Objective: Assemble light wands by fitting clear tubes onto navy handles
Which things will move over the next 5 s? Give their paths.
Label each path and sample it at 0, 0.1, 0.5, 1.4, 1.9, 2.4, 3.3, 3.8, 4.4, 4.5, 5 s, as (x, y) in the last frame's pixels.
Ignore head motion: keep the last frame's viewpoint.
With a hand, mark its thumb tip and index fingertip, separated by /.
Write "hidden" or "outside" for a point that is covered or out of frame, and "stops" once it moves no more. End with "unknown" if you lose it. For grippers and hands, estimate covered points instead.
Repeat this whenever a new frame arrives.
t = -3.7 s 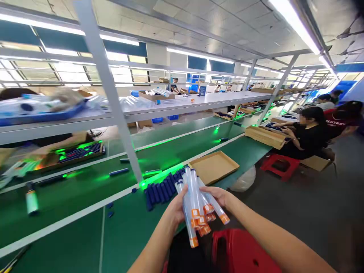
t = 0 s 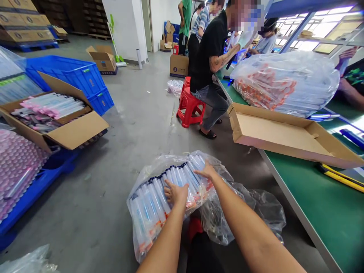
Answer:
bunch of clear tubes with orange ends: (189, 179) (189, 179) (186, 182) (186, 182) (184, 178) (217, 163) hidden hidden hidden hidden hidden
left hand: (179, 182)/(168, 180) (179, 181)/(169, 179) (177, 177)/(170, 176) (186, 183)/(177, 175) (182, 178)/(186, 180) (268, 178)/(249, 169) unknown

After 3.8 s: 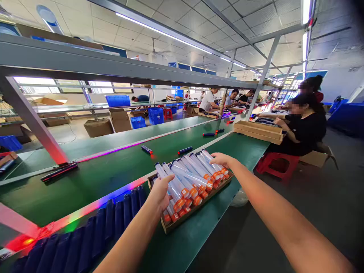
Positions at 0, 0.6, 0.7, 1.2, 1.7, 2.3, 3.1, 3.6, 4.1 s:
bunch of clear tubes with orange ends: (191, 177) (193, 181) (195, 184) stops
clear tube with orange label: hidden hidden hidden (183, 180) (154, 168) (14, 268) outside outside hidden
navy wand handle: hidden (203, 140) (203, 140) (203, 140) (149, 168) outside outside hidden hidden
left hand: (175, 175)/(174, 174) (160, 198)/(158, 193) (158, 201)/(158, 194) (137, 197)/(138, 193) (143, 167)/(142, 165) outside outside outside outside
right hand: (206, 161)/(207, 161) (214, 163)/(215, 159) (214, 162)/(216, 158) (194, 181)/(193, 174) (165, 185)/(167, 181) (44, 248)/(67, 239) (55, 265)/(69, 259) outside outside

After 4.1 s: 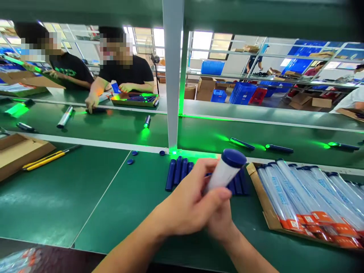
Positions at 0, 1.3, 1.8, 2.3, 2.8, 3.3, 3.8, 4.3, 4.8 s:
clear tube with orange label: (222, 176) (200, 122) (131, 116) stops
navy wand handle: hidden (184, 128) (108, 120) stops
clear tube with orange label: hidden (313, 177) (276, 169) (236, 179) (249, 177) (248, 176) (242, 164) (227, 168) (218, 129)
navy wand handle: (243, 144) (243, 144) (229, 171) (206, 223) (207, 221) (211, 220) (211, 224) (210, 227) (195, 174)
left hand: (224, 197)/(221, 168) (207, 136)/(206, 131) (218, 170)/(216, 169) (212, 219)/(213, 209) (215, 219)/(220, 207) (209, 217)/(207, 185) (232, 180)/(240, 178) (234, 231)/(222, 232) (215, 167)/(208, 165)
right hand: (194, 192)/(202, 189) (305, 186)/(302, 184) (270, 171)/(273, 162) (228, 174)/(232, 175) (229, 174)/(237, 177) (217, 188)/(224, 189) (198, 189)/(207, 184) (223, 162)/(228, 176) (235, 158)/(244, 147)

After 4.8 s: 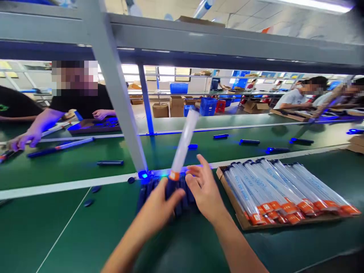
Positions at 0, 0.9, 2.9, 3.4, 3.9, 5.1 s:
clear tube with orange label: (184, 144) (65, 151) stops
navy wand handle: (169, 196) (25, 179) (25, 179) (25, 179) (25, 179) hidden
clear tube with orange label: hidden (278, 170) hidden hidden (226, 184) (152, 136)
navy wand handle: (191, 147) (173, 139) hidden hidden (192, 225) (131, 140)
navy wand handle: hidden hidden hidden hidden (222, 151) (208, 145)
left hand: (181, 185)/(177, 183) (178, 143)/(176, 140) unknown
right hand: (192, 172)/(200, 159) (266, 170)/(271, 165) unknown

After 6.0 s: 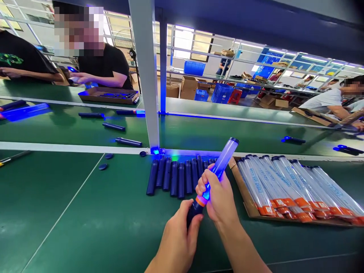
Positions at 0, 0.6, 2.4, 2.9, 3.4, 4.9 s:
clear tube with orange label: (218, 171) (225, 162) (191, 122) (61, 117) stops
navy wand handle: (192, 215) (203, 219) (182, 124) outside stops
clear tube with orange label: hidden hidden (311, 172) (311, 166) (310, 158) (232, 169)
navy wand handle: (295, 140) (295, 140) (295, 140) (251, 126) (275, 111) (205, 231)
left hand: (200, 215)/(199, 205) (213, 212)/(214, 226) (185, 127)/(181, 127) (232, 135)/(231, 130) (227, 122)/(222, 122) (216, 222)/(214, 237)
right hand: (204, 168)/(209, 170) (220, 153)/(220, 155) (295, 175)/(290, 171) unknown

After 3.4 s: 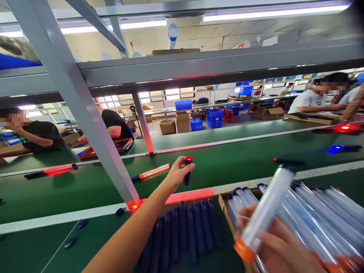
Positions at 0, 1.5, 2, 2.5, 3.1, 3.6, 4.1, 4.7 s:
clear tube with orange label: (265, 213) (125, 272) outside hidden hidden outside (168, 161) (144, 168)
navy wand handle: (187, 171) outside hidden hidden hidden hidden (150, 172) (128, 179)
clear tube with orange label: hidden hidden hidden hidden hidden hidden (287, 241) (244, 232)
navy wand handle: (289, 161) (289, 161) (289, 161) (289, 161) (289, 161) (289, 161) (289, 161) (171, 204)
left hand: (196, 163)/(194, 162) outside outside/(124, 248) outside unknown
right hand: (260, 226)/(252, 215) (144, 232)/(160, 252) outside unknown

